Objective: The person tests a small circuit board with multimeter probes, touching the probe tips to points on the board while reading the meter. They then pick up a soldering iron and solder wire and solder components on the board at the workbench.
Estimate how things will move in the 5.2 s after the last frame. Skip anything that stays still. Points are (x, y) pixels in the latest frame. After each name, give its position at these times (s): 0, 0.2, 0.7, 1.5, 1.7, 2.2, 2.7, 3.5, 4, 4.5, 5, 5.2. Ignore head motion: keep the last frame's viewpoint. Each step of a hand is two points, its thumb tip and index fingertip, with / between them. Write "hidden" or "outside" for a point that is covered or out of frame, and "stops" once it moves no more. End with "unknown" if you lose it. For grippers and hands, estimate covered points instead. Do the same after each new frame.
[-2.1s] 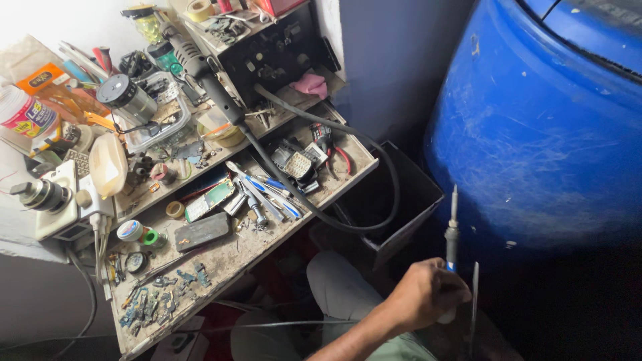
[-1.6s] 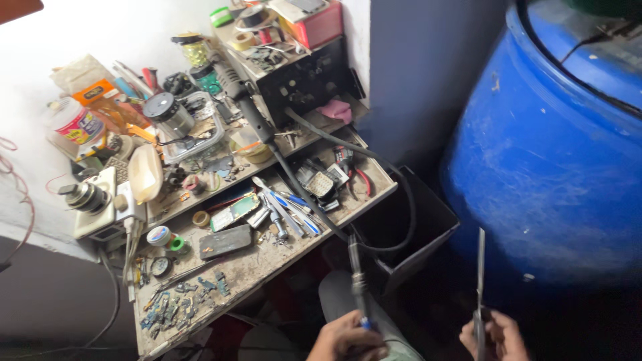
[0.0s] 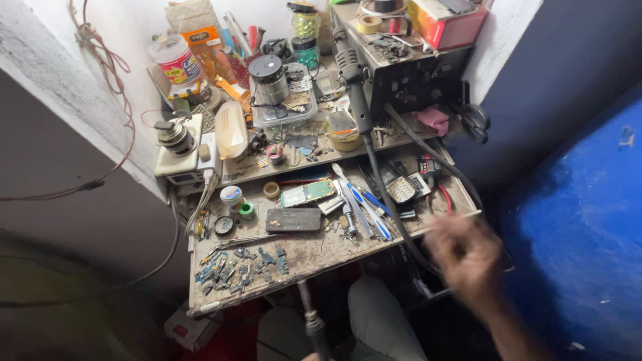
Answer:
blue-handled soldering iron: (316, 334) (345, 340) (400, 323) (363, 349) (370, 339) (347, 279) (324, 236) (312, 232) stops
left hand: (369, 360)/(369, 357) outside outside outside outside (250, 279)/(246, 272) (252, 239)/(246, 236) stops
right hand: (436, 232)/(432, 225) outside/(352, 360) outside/(391, 347) outside outside (340, 306)/(340, 268) (312, 238)/(321, 226) (303, 235)/(300, 226) (305, 236)/(303, 226) (304, 239)/(300, 230) stops

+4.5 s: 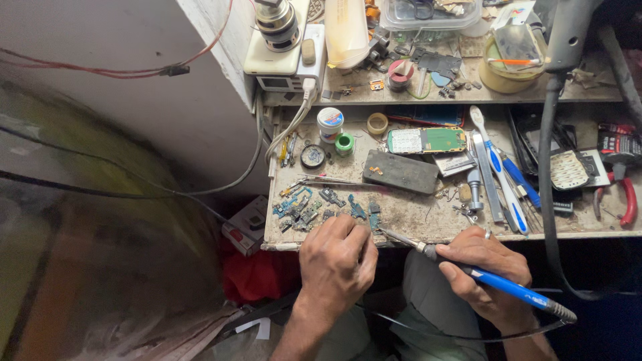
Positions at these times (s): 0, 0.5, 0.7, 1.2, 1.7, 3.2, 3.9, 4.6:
blue-handled soldering iron: (461, 266) (459, 267) (460, 267) (459, 271) (461, 274) (468, 284) (457, 268) (464, 261)
left hand: (372, 239)/(367, 241) (371, 238)/(365, 241) (373, 239)/(365, 240) (371, 237)/(367, 233) (373, 239)/(369, 234) (377, 246)/(373, 243) (370, 233)/(366, 230) (371, 229)/(367, 224)
right hand: (444, 265)/(442, 250) (442, 264)/(441, 247) (442, 269)/(442, 250) (441, 271)/(441, 253) (444, 273)/(445, 255) (448, 283)/(449, 266) (442, 266)/(444, 251) (446, 258)/(449, 244)

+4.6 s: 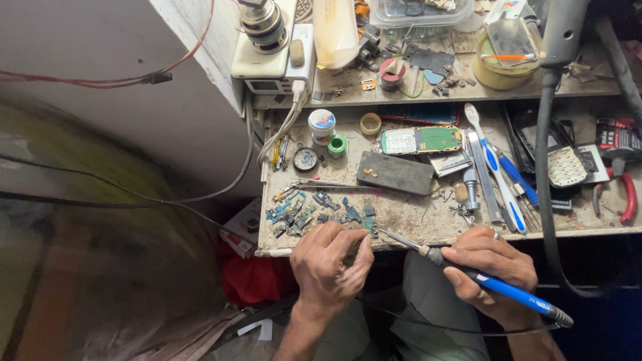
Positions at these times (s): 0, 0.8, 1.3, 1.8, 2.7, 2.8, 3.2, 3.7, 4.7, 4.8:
left hand: (366, 238)/(362, 234) (363, 230)/(358, 222) (363, 233)/(345, 204) (359, 236)/(333, 202) (364, 235)/(344, 195) stops

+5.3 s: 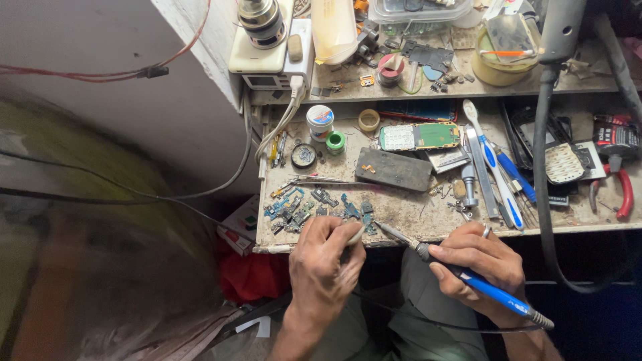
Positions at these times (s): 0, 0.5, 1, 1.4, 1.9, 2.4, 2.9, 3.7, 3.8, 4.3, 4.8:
blue-handled soldering iron: (453, 269) (453, 269) (454, 268) (454, 267) (461, 262) (462, 262) (461, 262) (463, 265) (463, 265) (467, 278) (498, 329)
round beige grinding stone: (354, 238) (352, 239) (353, 238) (352, 238) (351, 240) (347, 238) (346, 239) (337, 244) (337, 244) (333, 239) (329, 226)
left hand: (356, 240)/(355, 225) (361, 236)/(355, 226) (360, 233)/(355, 225) (358, 236)/(353, 228) (360, 233)/(354, 227) (358, 231)/(351, 223) (357, 233)/(351, 227) (349, 236)/(342, 232) (349, 236)/(342, 232) (347, 246)/(342, 242) (364, 297)/(352, 291)
right hand: (434, 264)/(435, 248) (434, 263)/(435, 248) (435, 263)/(436, 247) (435, 263)/(435, 247) (441, 258)/(446, 244) (445, 257)/(448, 244) (444, 256)/(447, 244) (446, 257)/(448, 245) (446, 256)/(448, 244) (449, 269)/(451, 258) (475, 320)/(476, 306)

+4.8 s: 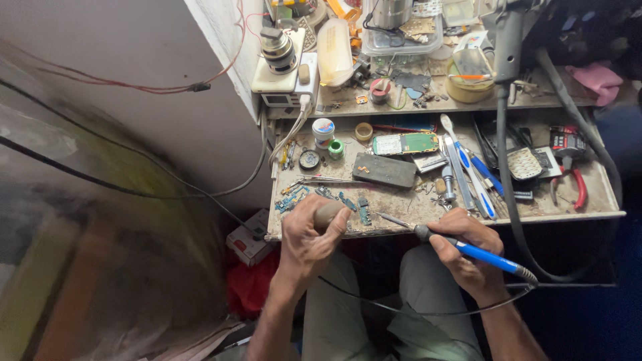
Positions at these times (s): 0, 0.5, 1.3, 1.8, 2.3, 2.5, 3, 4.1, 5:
blue-handled soldering iron: (448, 242) (493, 288) (536, 305) (543, 289) (577, 264) (578, 260) (577, 259) (417, 208) (440, 222)
round beige grinding stone: (328, 214) (360, 186) (435, 173) (441, 169) stops
small red spool of solder wire: hidden hidden outside outside outside outside hidden (375, 201) (361, 232)
left hand: (347, 212)/(340, 212) (381, 187)/(365, 164) (459, 161)/(455, 135) (532, 61)/(522, 49) outside outside outside (360, 206)/(362, 200) (365, 229)/(369, 208)
right hand: (432, 238)/(432, 228) (481, 287)/(483, 269) (530, 302)/(536, 285) (554, 272)/(539, 270) (565, 240)/(559, 237) (566, 241)/(562, 236) (566, 237)/(566, 225) (379, 229)/(399, 197) (406, 228)/(421, 217)

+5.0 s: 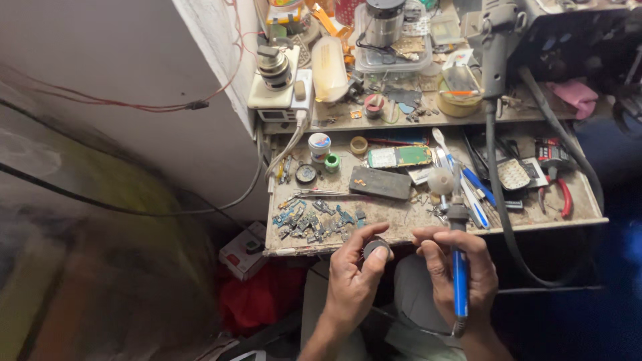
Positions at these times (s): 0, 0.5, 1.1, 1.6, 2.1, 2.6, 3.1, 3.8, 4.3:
blue-handled soldering iron: (458, 241) (457, 285) (459, 300) (462, 294) (465, 290) (438, 318) (465, 314) (438, 310) (451, 300)
small red spool of solder wire: (376, 252) (394, 305) (399, 311) (378, 318) (382, 314) (386, 310) (395, 300) (384, 306) (380, 307)
left hand: (383, 249)/(384, 226) (398, 316)/(416, 293) (401, 317)/(405, 309) (402, 316)/(403, 314) (368, 298)/(382, 292) (367, 317)/(383, 271) (375, 299)/(385, 268) (373, 304)/(385, 283) (368, 304)/(378, 283)
right hand: (424, 247)/(439, 235) (418, 302)/(438, 287) (427, 312)/(446, 303) (428, 314)/(447, 297) (431, 309)/(453, 291) (396, 338)/(424, 318) (422, 314)/(448, 304) (407, 315)/(423, 309) (414, 307)/(434, 297)

